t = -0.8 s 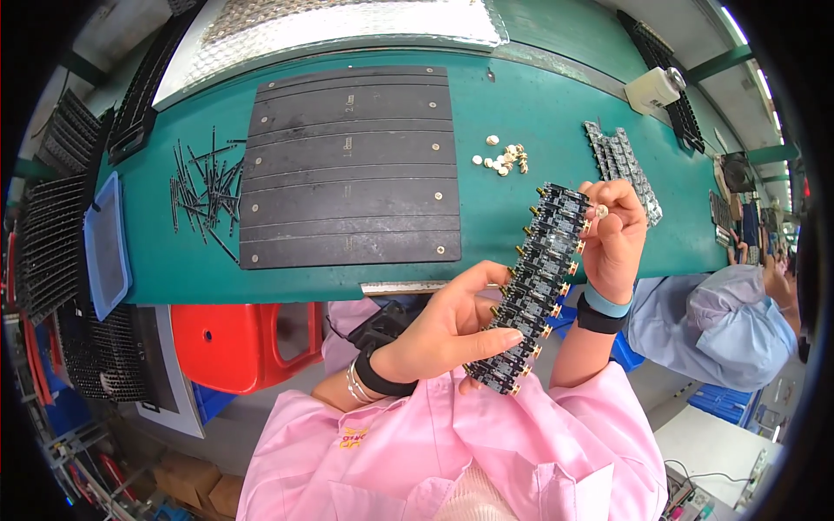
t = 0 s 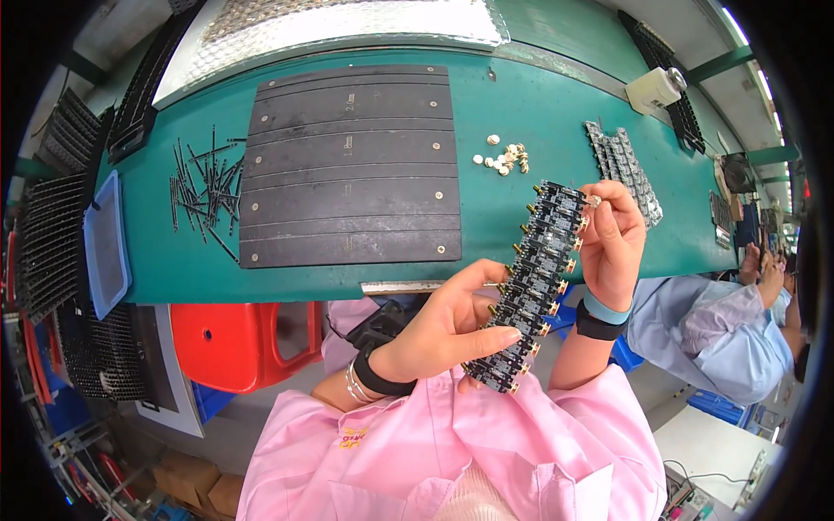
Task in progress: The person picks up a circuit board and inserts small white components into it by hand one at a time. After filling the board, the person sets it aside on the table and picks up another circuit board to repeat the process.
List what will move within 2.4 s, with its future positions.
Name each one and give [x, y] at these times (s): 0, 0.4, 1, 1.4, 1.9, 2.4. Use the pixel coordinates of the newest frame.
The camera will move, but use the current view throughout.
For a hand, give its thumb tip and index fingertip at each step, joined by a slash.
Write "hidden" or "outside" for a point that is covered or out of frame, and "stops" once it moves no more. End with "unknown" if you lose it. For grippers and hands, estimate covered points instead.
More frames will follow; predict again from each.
black circuit board strip: [534, 287] [535, 287] [532, 272] [441, 212] [510, 192] [652, 127]
small white round component: [594, 201] [593, 207] [578, 180] [380, 114] [427, 140] [625, 88]
left hand: [515, 330]/[520, 282] [517, 335]/[524, 284] [515, 329]/[519, 279] [484, 273]/[444, 224] [530, 275]/[512, 227] [495, 283]/[488, 247]
right hand: [603, 208]/[602, 190] [593, 213]/[599, 196] [616, 212]/[606, 194] [497, 318]/[512, 287] [585, 240]/[591, 231] [685, 166]/[685, 163]

